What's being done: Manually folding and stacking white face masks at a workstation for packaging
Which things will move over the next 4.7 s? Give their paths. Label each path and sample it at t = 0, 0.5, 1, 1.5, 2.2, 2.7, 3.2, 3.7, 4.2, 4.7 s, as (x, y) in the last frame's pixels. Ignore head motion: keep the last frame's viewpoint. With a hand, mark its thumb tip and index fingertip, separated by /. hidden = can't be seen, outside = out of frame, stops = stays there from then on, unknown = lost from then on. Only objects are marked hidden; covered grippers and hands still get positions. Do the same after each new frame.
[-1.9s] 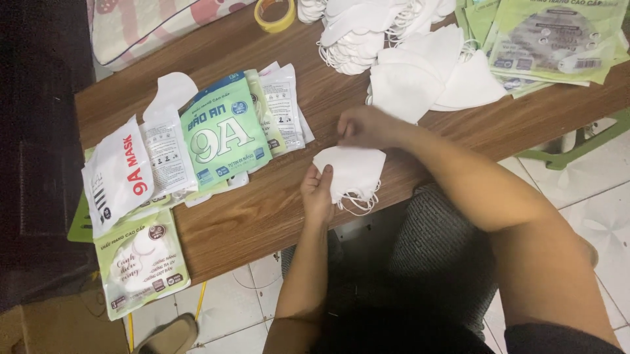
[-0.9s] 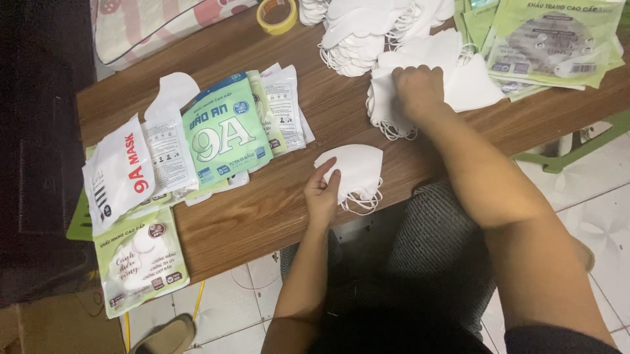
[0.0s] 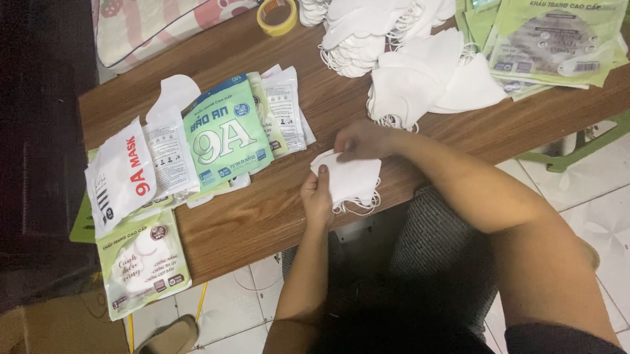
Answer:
white folded face mask: (404, 88) (404, 88) (395, 90) (356, 153) (353, 176) (352, 177) (353, 177) (354, 177) (353, 176) hidden
white folded face mask: hidden hidden hidden hidden (400, 88) (400, 88) (400, 88) (400, 88) (393, 90) (362, 143)
right hand: (339, 159)/(334, 154) (406, 94)/(406, 77) (395, 94)/(390, 84) (348, 136)/(340, 134) (340, 162)/(334, 160) (338, 163)/(334, 159) (389, 90)/(399, 82) (413, 95)/(406, 77) (407, 82)/(400, 74) (359, 122)/(357, 114)

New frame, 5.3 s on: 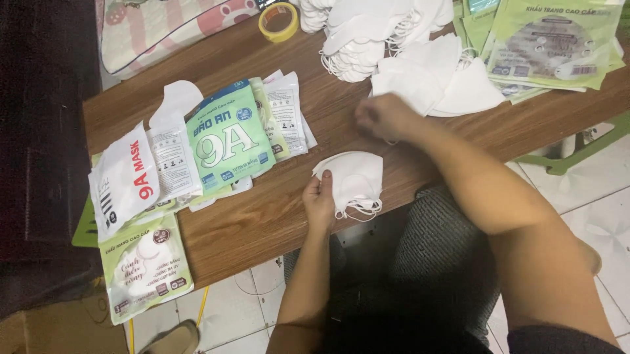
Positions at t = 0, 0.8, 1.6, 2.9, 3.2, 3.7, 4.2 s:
white folded face mask: (406, 86) (406, 86) (396, 90) (359, 146) (345, 174) (350, 177) (351, 177)
right hand: (358, 124)/(356, 117) (413, 90)/(411, 79) (401, 81)/(411, 67) (363, 143)/(352, 118) (345, 165)/(342, 150) (356, 145)/(352, 133) (415, 88)/(412, 80)

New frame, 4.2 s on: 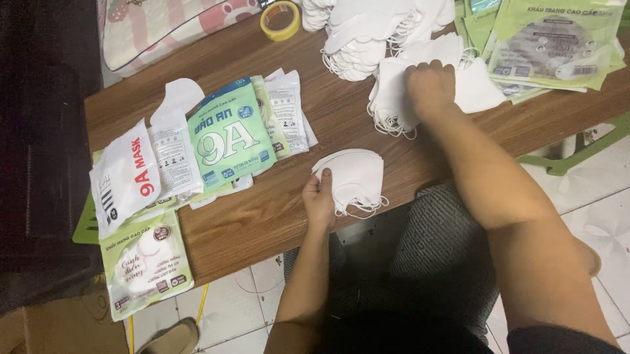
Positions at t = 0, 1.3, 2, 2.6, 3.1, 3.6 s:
stack of folded white face masks: (351, 177) (352, 177) (352, 176) (349, 181) (319, 188) (320, 174)
white folded face mask: (399, 90) (398, 85) (395, 88) (349, 174) hidden hidden
left hand: (326, 170)/(331, 165) (327, 171)/(332, 166) (327, 170)/(331, 165) (313, 167)/(327, 169) (302, 177)/(297, 172) (287, 175)/(296, 159)
right hand: (417, 89)/(414, 81) (413, 88)/(415, 73) (413, 81)/(405, 75) (345, 155)/(347, 154) (359, 187)/(313, 167) (333, 182)/(322, 167)

